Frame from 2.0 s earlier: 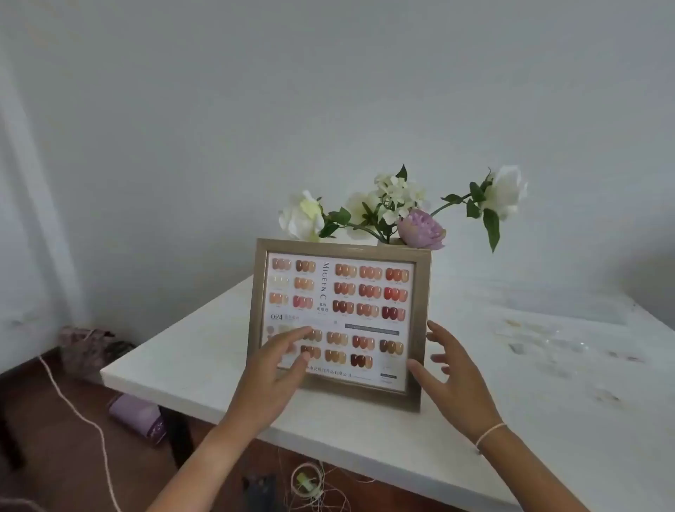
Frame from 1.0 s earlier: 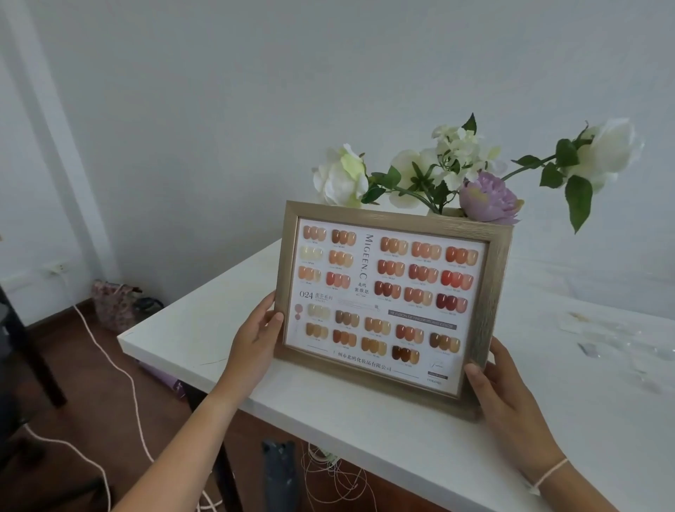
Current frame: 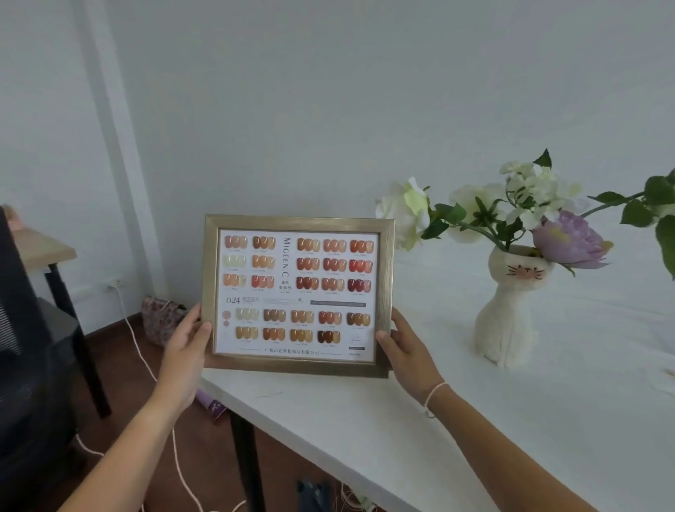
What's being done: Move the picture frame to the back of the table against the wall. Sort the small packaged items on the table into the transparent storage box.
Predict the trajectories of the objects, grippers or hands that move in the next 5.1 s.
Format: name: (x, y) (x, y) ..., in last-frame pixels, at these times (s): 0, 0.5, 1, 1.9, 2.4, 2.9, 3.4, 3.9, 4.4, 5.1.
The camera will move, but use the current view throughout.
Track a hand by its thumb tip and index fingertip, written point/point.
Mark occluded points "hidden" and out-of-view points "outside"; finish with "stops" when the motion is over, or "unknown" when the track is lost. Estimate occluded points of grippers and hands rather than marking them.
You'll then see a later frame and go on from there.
gold picture frame with nail color chart: (297, 295) (304, 267) (348, 253) (375, 250) stops
left hand: (211, 321)/(214, 297) (235, 288)/(238, 268) (289, 272)/(295, 255) (319, 267)/(322, 254) (320, 267)/(322, 253) (321, 270)/(321, 257) (317, 282)/(316, 267) (320, 311)/(324, 298) (406, 373)/(407, 358) (629, 438)/(628, 420)
right hand: (376, 327)/(376, 301) (369, 292)/(370, 274) (408, 277)/(409, 260) (433, 274)/(435, 260) (433, 277)/(439, 261) (434, 284)/(436, 276) (437, 296)/(442, 281) (447, 329)/(446, 312) (494, 393)/(487, 365) outside

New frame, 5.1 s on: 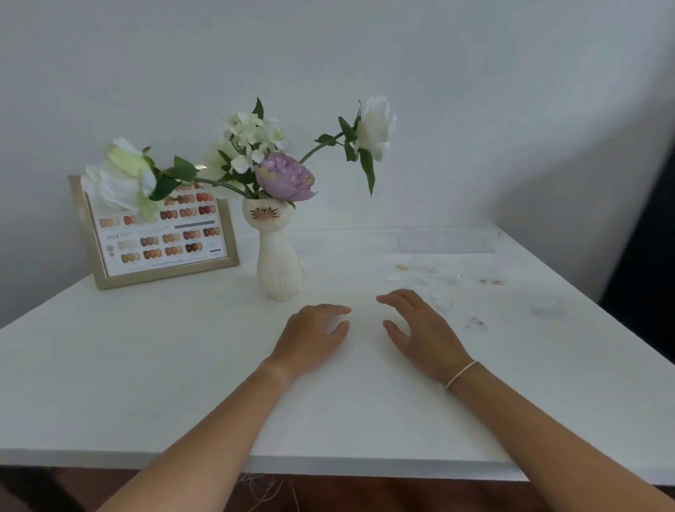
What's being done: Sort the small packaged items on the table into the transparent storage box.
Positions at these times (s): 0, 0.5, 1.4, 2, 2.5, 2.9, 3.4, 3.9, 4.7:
small packet of white charms: (392, 278) (392, 278) (392, 278) (385, 283) (383, 279) (407, 234) (411, 235) (410, 241) hidden
small packet of silver charms: (400, 293) (400, 293) (400, 293) (402, 292) (418, 256) (442, 221) (428, 215) (418, 228) (413, 239)
left hand: (346, 321)/(351, 309) (381, 288)/(386, 282) (388, 273)/(394, 267) (380, 272)/(385, 269) (381, 269)/(385, 273) (401, 221)/(405, 222) (407, 222)/(416, 226) (399, 217)/(404, 218) (407, 267)/(407, 264)
right hand: (386, 320)/(378, 297) (434, 282)/(428, 268) (401, 289)/(397, 288) (405, 288)/(395, 277) (424, 250)/(417, 251) (452, 214)/(439, 213) (443, 207)/(436, 199) (421, 213)/(414, 213) (437, 251)/(431, 254)

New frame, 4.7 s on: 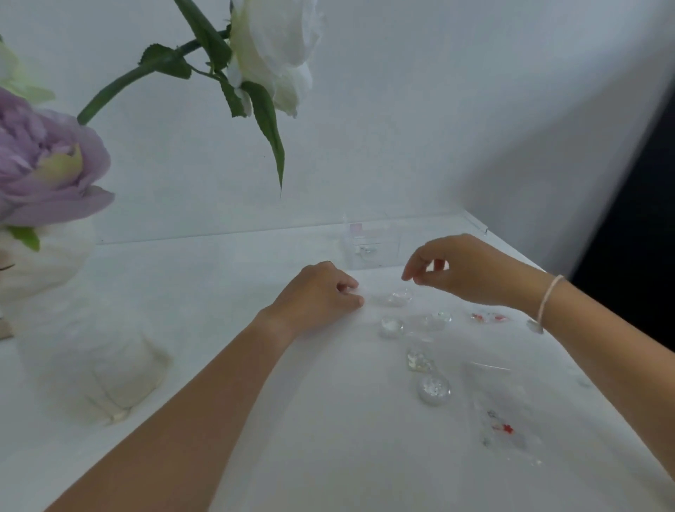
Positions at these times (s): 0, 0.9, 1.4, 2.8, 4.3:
small packet of gold charms: hidden (352, 273) (370, 219) (371, 253) hidden
small packet of pale rhinestones: (420, 361) (421, 353) (406, 281) (396, 215) (375, 255)
small round clear jar: (390, 327) (390, 327) (390, 327) (390, 327) (380, 304)
left hand: (361, 297)/(360, 289) (352, 263)/(356, 253) (362, 203)/(366, 210) (370, 274)/(379, 276) (391, 305)/(390, 295)
right hand: (410, 275)/(402, 283) (408, 327)/(408, 327) (416, 260)/(414, 261) (412, 200)/(406, 199) (397, 304)/(389, 284)

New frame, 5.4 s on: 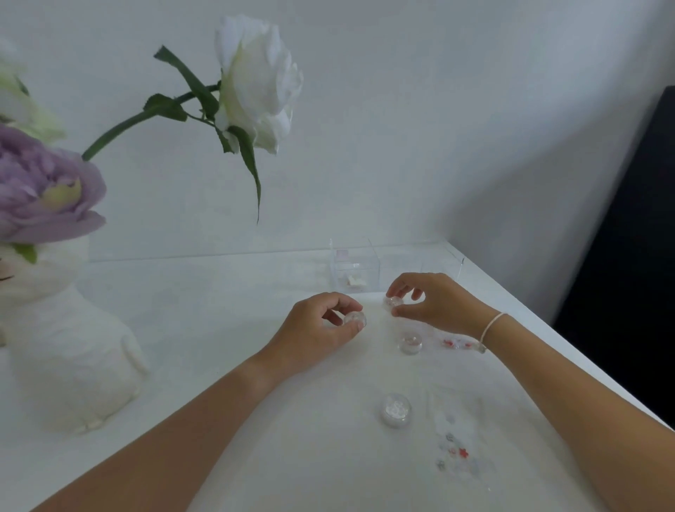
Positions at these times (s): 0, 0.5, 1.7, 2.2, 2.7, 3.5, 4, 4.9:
small round clear jar: (354, 320) (378, 245) (381, 260) hidden hidden hidden hidden hidden
small round clear jar: (393, 303) (413, 262) (422, 260) (405, 246) (395, 258) hidden hidden hidden
small round clear jar: (410, 342) (410, 342) (410, 342) (410, 342) (410, 342) (410, 342) (410, 342) (420, 297)
round clear jar of white beads: (395, 410) (395, 410) (395, 410) (395, 410) (395, 410) (395, 410) (395, 410) (382, 322)
left hand: (364, 319)/(363, 312) (386, 241)/(385, 240) (384, 250)/(385, 250) (338, 275)/(342, 251) (338, 279)/(343, 258) (336, 286)/(344, 260) (407, 409)/(416, 398) (392, 329)/(397, 319)
right hand: (389, 311)/(386, 300) (406, 268)/(410, 259) (415, 262)/(421, 256) (401, 247)/(402, 242) (393, 258)/(390, 254) (412, 292)/(406, 292) (410, 344)/(404, 330) (417, 298)/(420, 296)

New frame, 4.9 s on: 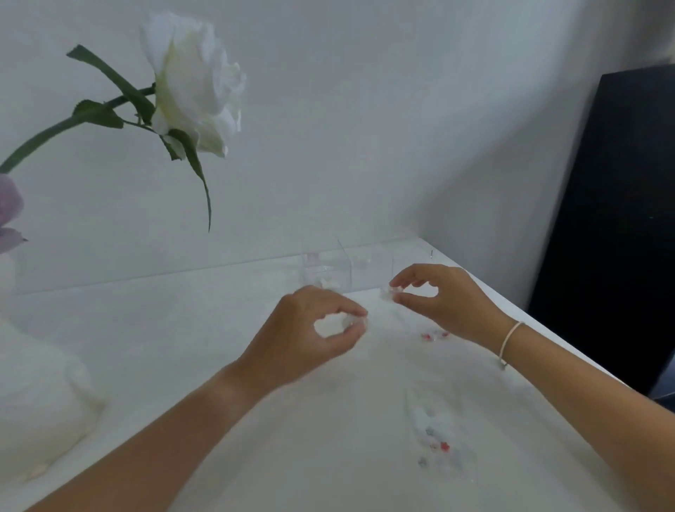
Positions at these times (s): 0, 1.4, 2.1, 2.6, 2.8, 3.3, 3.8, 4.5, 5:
small round clear jar: (391, 292) (382, 243) (376, 263) hidden hidden hidden hidden hidden hidden
round clear jar of white beads: (354, 322) (356, 267) hidden hidden hidden hidden hidden hidden hidden
clear bag with red star and gray charms: (438, 433) (438, 433) (438, 433) (438, 433) (438, 433) (438, 433) (438, 433) (405, 357) (384, 224)
clear bag with tiny silver charms: (534, 387) (534, 387) (534, 387) (534, 387) (534, 387) (534, 387) (517, 370) (465, 305) (438, 240)
left hand: (364, 327)/(368, 317) (327, 257)/(330, 252) (311, 267)/(315, 263) (312, 269)/(317, 265) (312, 268)/(318, 259) (381, 322)/(386, 308) (439, 399)/(439, 372) (405, 321)/(408, 316) (372, 207)/(376, 202)
right hand: (388, 294)/(391, 291) (381, 243)/(381, 240) (373, 266)/(368, 261) (370, 255)/(368, 258) (387, 250)/(380, 250) (499, 330)/(492, 317) (507, 375)/(493, 346) (459, 281)/(445, 277) (447, 222)/(435, 210)

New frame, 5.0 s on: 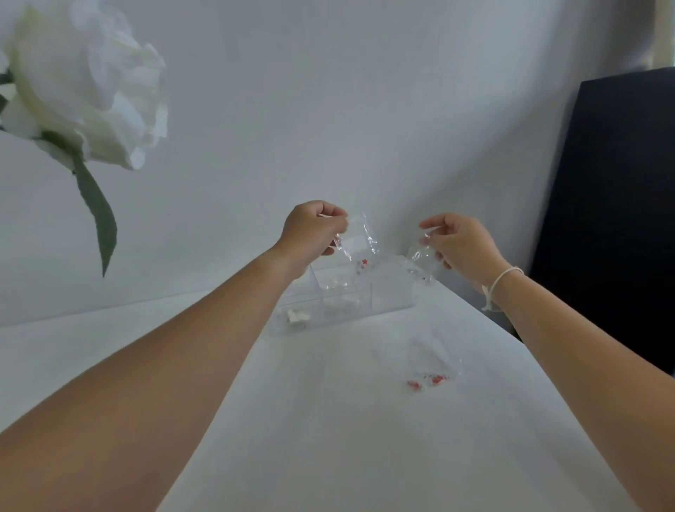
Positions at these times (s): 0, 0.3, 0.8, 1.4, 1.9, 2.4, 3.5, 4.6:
clear bag with red star and gray charms: (359, 245) (368, 249) (372, 261) (384, 297) stops
clear bag with tiny silver charms: (421, 259) (423, 249) (420, 247) (380, 258) hidden hidden hidden hidden
clear bag with red-orange charms: (425, 368) (425, 368) (425, 368) (425, 368) (425, 368) (425, 368) (432, 364) (379, 261)
left hand: (344, 225)/(348, 219) (354, 226)/(360, 226) (361, 239)/(365, 238) (324, 237)/(328, 231) (287, 290)/(287, 277) (282, 293)/(284, 283) stops
right hand: (431, 240)/(417, 227) (433, 222)/(418, 211) (428, 223)/(414, 215) (378, 232)/(367, 234) (391, 260)/(376, 250) (397, 376)/(378, 340) (432, 324)/(407, 326) (400, 250)/(397, 244)

